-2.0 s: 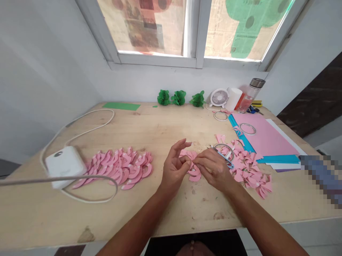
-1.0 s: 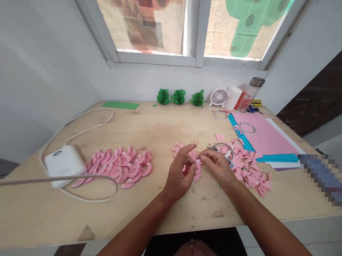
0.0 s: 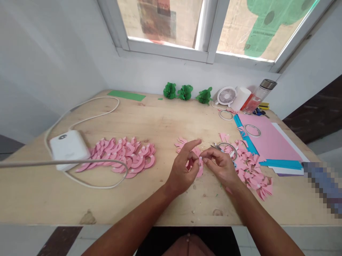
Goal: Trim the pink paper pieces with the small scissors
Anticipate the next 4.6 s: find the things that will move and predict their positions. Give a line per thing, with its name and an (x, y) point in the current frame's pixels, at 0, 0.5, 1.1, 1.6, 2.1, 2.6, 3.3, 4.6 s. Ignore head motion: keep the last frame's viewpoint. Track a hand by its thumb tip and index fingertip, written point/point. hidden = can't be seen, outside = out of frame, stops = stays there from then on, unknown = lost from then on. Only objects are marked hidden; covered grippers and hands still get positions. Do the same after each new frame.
left hand: (198, 162)/(200, 142) (198, 162)/(199, 142) (197, 162)/(199, 142) (197, 162)/(199, 142) (197, 162)/(199, 141) (197, 161)/(197, 140) (196, 159)/(198, 150) (199, 160)/(202, 163)

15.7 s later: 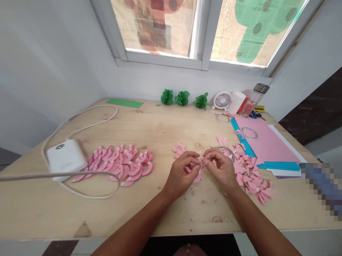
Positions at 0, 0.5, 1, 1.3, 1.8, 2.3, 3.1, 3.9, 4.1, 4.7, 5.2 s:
chain of curved pink paper pieces: (198, 171) (197, 168) (197, 168) (197, 168) (195, 167) stops
left hand: (200, 166)/(203, 169) (196, 162)/(197, 166) (198, 162)/(198, 167) (197, 163)/(198, 167) (194, 158)/(196, 159) (192, 156)/(193, 155) (191, 157)/(190, 146) (196, 159)/(197, 163) stops
right hand: (204, 160)/(205, 164) (211, 154)/(207, 153) (207, 157)/(205, 157) (206, 158)/(205, 159) (206, 158)/(206, 160) (201, 163)/(201, 164) (201, 163)/(200, 165) (201, 162)/(200, 164) stops

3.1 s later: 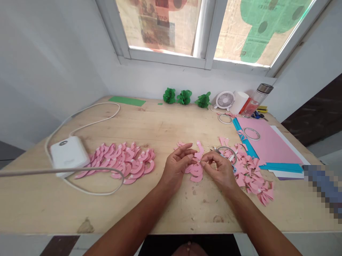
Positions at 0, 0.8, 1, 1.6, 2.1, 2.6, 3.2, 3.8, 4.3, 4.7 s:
left hand: (194, 156)/(192, 145) (198, 158)/(199, 162) (199, 159)/(200, 162) (199, 159)/(201, 162) (199, 159)/(201, 163) (202, 162)/(201, 162) (199, 161)/(200, 161) stops

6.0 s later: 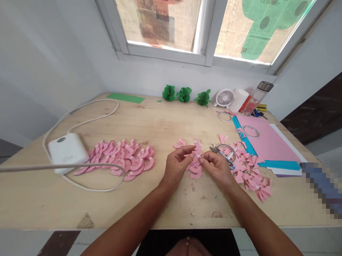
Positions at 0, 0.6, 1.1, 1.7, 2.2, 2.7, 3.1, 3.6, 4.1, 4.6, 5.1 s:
left hand: (196, 155)/(195, 148) (196, 157)/(195, 147) (197, 157)/(195, 146) (194, 155)/(193, 145) (196, 156)/(195, 146) (197, 157)/(196, 147) (195, 155)/(191, 145) (189, 151)/(183, 142) (194, 153)/(191, 149) (198, 156)/(199, 160) (200, 159)/(202, 162)
right hand: (199, 159)/(199, 164) (201, 159)/(201, 166) (201, 160)/(199, 166) (205, 156)/(201, 161) (204, 157)/(201, 157) (204, 158)/(202, 160) (206, 156)/(204, 157) (200, 160)/(195, 159) (206, 154)/(202, 155) stops

